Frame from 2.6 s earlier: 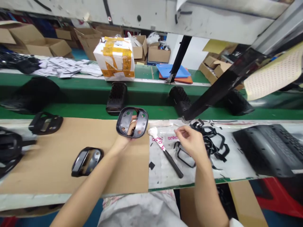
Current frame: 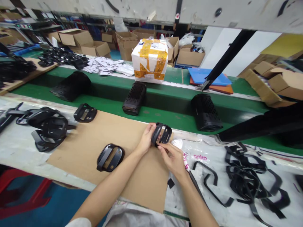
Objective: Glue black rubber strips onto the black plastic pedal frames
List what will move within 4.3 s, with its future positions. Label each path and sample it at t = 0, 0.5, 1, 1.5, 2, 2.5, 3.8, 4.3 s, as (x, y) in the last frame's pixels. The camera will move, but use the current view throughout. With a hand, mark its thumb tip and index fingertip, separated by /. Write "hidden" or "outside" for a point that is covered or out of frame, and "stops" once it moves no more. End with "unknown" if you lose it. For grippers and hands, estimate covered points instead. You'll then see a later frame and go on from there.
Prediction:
black plastic pedal frame: (161, 135) (160, 136) (162, 138) (167, 142) (169, 141) (169, 142) (169, 145) (169, 145)
left hand: (157, 124)/(157, 127) (159, 127)/(157, 128) (159, 126)/(157, 129) (168, 133)/(163, 134) (167, 133)/(167, 134) (168, 133)/(167, 133) (163, 129)/(162, 138) (162, 128)/(161, 139)
right hand: (160, 147)/(157, 146) (158, 148)/(154, 147) (159, 148)/(156, 148) (160, 150)/(175, 129) (164, 145)/(176, 128) (163, 146)/(176, 129) (168, 151)/(174, 130) (168, 151)/(173, 129)

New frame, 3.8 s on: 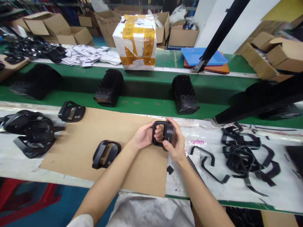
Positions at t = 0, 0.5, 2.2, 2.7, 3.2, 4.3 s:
black plastic pedal frame: (165, 134) (165, 134) (182, 131) (178, 131) (182, 131) (163, 127)
black U-shaped strip: (155, 131) (154, 131) (171, 124) (166, 124) (170, 120) (154, 120)
left hand: (157, 118)/(157, 128) (156, 117)/(156, 129) (167, 129)/(170, 136) (164, 129)/(164, 136) (167, 129)/(162, 133) (159, 127)/(157, 125)

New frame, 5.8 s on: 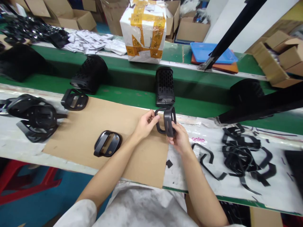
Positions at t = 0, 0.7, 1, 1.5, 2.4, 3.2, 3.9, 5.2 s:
black plastic pedal frame: (169, 122) (168, 134) (172, 133) (158, 121) (160, 126) (165, 128) (166, 128) hidden
hammer with white taped head: hidden hidden hidden (187, 151) (193, 170) (174, 157) (170, 160) (177, 152)
black U-shaped strip: (158, 118) (161, 125) (165, 122) (151, 112) (153, 122) (157, 126) (157, 126) hidden
left hand: (160, 115)/(153, 121) (163, 125)/(155, 129) (165, 131)/(158, 135) (157, 117)/(155, 121) (152, 124)/(151, 124) (153, 127)/(156, 118) (154, 127)/(156, 117) unknown
right hand: (170, 121)/(168, 126) (171, 124)/(170, 120) (177, 123)/(176, 120) (184, 156)/(181, 153) (193, 167)/(186, 162) (173, 165)/(175, 151) (169, 165)/(173, 152) (178, 153)/(175, 145)

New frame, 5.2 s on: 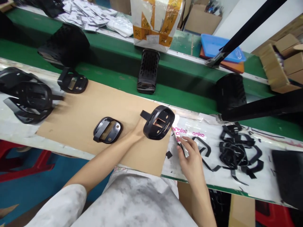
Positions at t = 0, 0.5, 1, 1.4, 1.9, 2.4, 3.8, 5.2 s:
black plastic pedal frame: hidden (153, 116) (158, 132) (161, 140) (163, 140) (169, 141) (165, 125) (169, 124)
hammer with white taped head: (180, 144) (177, 124) (177, 124) (177, 124) (177, 124) (177, 124) (177, 124) (177, 153)
black U-shaped strip: hidden hidden (145, 123) (154, 128) (154, 130) (162, 128) (159, 115) (161, 119)
right hand: (180, 145)/(177, 137) (169, 130)/(169, 121) (167, 129)/(165, 131) (166, 133)/(164, 127) (164, 131)/(163, 135) (168, 136)/(173, 127) (165, 132)/(166, 127) (176, 155)/(173, 147)

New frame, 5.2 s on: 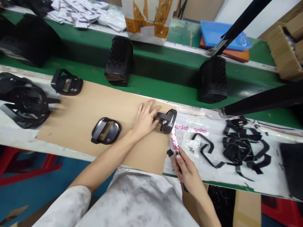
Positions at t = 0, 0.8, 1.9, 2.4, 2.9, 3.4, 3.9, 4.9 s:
black plastic pedal frame: (169, 121) (169, 122) (168, 121) (161, 122) (150, 123) (162, 127) (168, 123) outside
hammer with white taped head: (177, 151) (184, 154) (181, 150) (183, 141) (186, 146) stops
black U-shaped strip: (160, 117) (160, 118) (159, 117) (157, 117) (155, 118) (153, 118) (157, 117) hidden
right hand: (176, 154)/(174, 145) (180, 160)/(188, 149) (177, 153)/(179, 141) (182, 142)/(179, 133) (161, 122)/(157, 113) (163, 117)/(160, 114) (166, 114)/(164, 112) (163, 116)/(162, 115)

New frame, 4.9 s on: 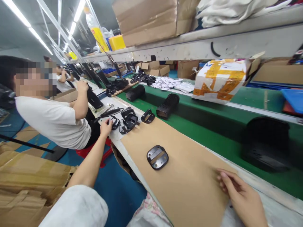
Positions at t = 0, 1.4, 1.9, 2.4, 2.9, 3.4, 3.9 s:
black plastic pedal frame: (114, 123) hidden (126, 125) stops
black plastic pedal frame: (157, 157) (217, 163) (221, 171) (227, 177) (227, 177) (225, 177) (228, 178)
black U-shaped strip: hidden outside (244, 183) (247, 180) (246, 182) (238, 173) (227, 164)
left hand: (112, 121)/(111, 120) (231, 159)/(221, 159) (224, 160)/(219, 160) (226, 162)/(222, 160) (229, 166)/(225, 164) (224, 172)/(226, 164) (223, 171)/(222, 166)
right hand: (219, 172)/(217, 172) outside (247, 172)/(241, 168) (254, 176)/(249, 161) (250, 176)/(250, 177) (247, 175)/(246, 178) (238, 185)/(244, 161)

